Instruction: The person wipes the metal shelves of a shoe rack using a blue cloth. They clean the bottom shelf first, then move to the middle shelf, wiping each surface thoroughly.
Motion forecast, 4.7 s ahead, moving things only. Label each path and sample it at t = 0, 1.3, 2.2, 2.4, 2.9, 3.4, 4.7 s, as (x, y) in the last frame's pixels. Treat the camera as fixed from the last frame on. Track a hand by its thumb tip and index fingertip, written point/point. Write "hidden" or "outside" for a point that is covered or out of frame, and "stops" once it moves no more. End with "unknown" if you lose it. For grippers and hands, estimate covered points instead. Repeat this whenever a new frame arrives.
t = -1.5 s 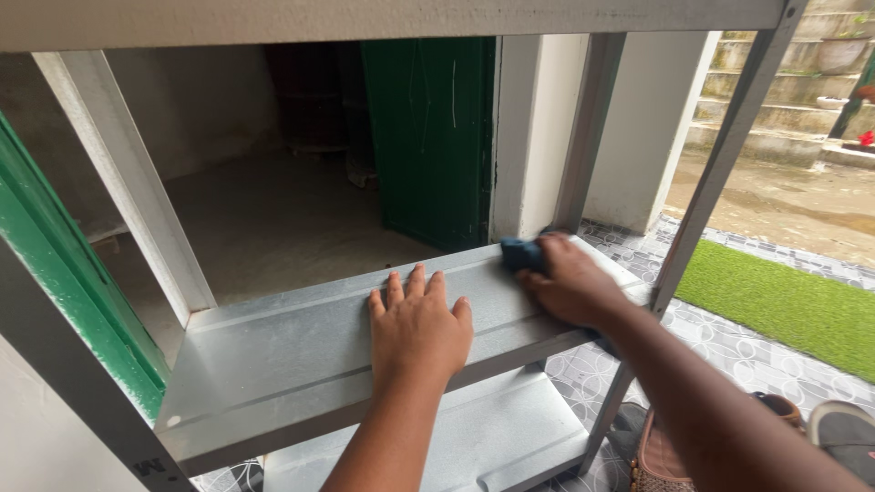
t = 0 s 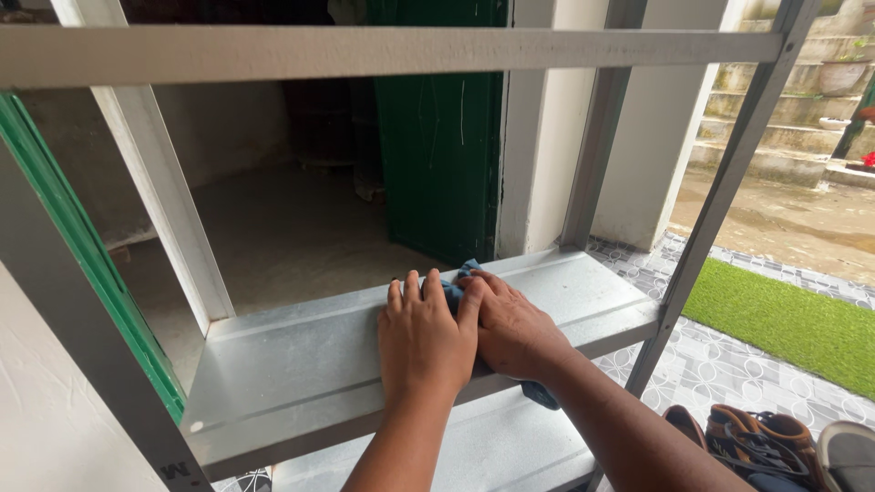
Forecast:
blue cloth: (457, 290) (299, 297) (382, 294) (264, 298) (436, 288) (365, 300) (350, 327)
left hand: (482, 285)/(430, 275) (324, 322)/(270, 289) (324, 318)/(267, 295) (310, 315)/(267, 286) (326, 321)/(283, 315) (330, 321)/(282, 311) (327, 320)/(274, 301)
right hand: (456, 319)/(465, 280) (277, 365)/(291, 304) (374, 323)/(398, 278) (260, 382)/(257, 332) (437, 309)/(442, 273) (356, 324)/(384, 283) (337, 342)/(348, 307)

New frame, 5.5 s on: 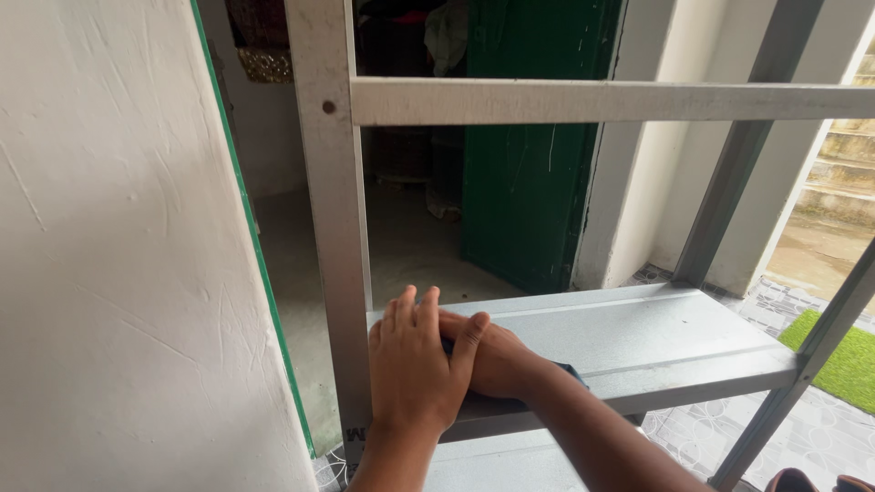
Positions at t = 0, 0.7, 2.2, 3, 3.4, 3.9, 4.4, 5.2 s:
blue cloth: (566, 372) (548, 305) (586, 302) (566, 304) (621, 296) (614, 316) (661, 301) (649, 302)
left hand: (483, 316)/(424, 290) (485, 322)/(425, 304) (611, 336)/(548, 303) (610, 315)/(540, 295) (605, 313)/(535, 293) (607, 325)/(533, 300) (614, 322)/(537, 296) (622, 324)/(551, 303)
right hand: (421, 354)/(416, 314) (536, 314)/(557, 286) (583, 311)/(600, 281) (563, 321)/(580, 290) (615, 310)/(622, 296) (609, 330)/(640, 313) (656, 307)/(678, 325) (645, 314)/(677, 340)

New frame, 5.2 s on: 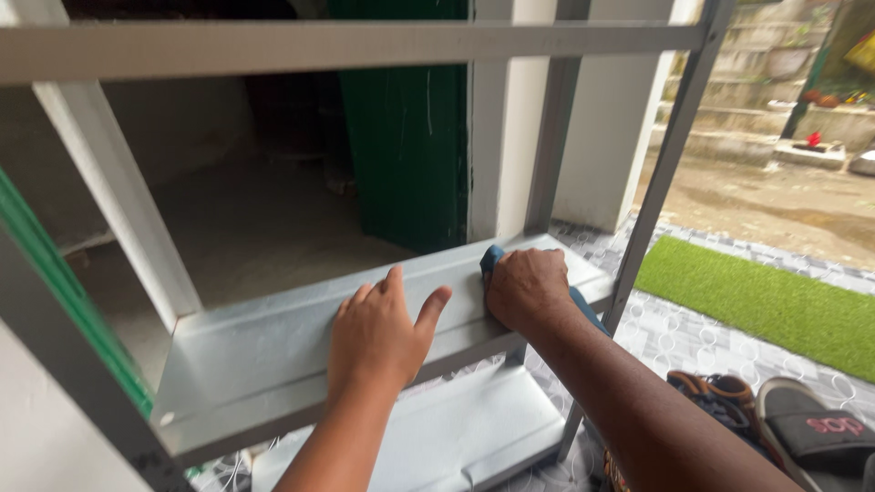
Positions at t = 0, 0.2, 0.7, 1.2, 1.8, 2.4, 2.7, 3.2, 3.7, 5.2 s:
blue cloth: (492, 264) (485, 272) (483, 260) (399, 282) (387, 291) (369, 332) (378, 329) (362, 324) (369, 331) (444, 265)
left hand: (450, 292)/(395, 280) (451, 294)/(395, 281) (448, 290)/(392, 280) (422, 281)/(382, 268) (306, 302)/(239, 281) (260, 299)/(203, 257) (260, 286)/(206, 257) (258, 283)/(203, 275) (256, 302)/(203, 267) (316, 330)/(268, 308)
right hand: (489, 276)/(520, 296) (480, 288)/(516, 311) (470, 276)/(491, 243) (395, 327)/(387, 275) (372, 315)/(392, 272) (225, 377)/(209, 346) (226, 377)/(214, 344) (223, 355)/(202, 318) (217, 389)/(203, 363) (429, 280)/(440, 248)

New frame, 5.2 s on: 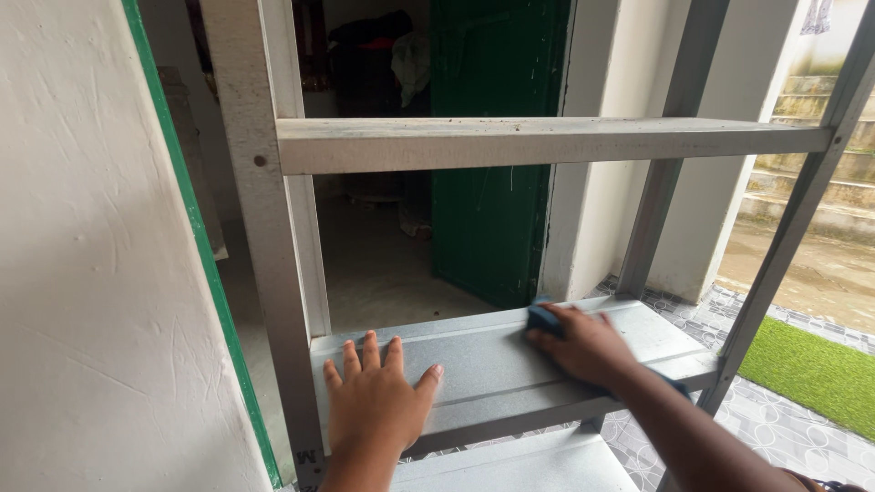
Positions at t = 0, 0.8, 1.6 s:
blue cloth: (545, 321) (554, 330) (647, 317)
left hand: (437, 369)/(391, 342) (574, 376)/(531, 337) (581, 368)/(531, 345)
right hand: (532, 335)/(540, 304) (539, 342)/(559, 305) (637, 320)/(667, 322)

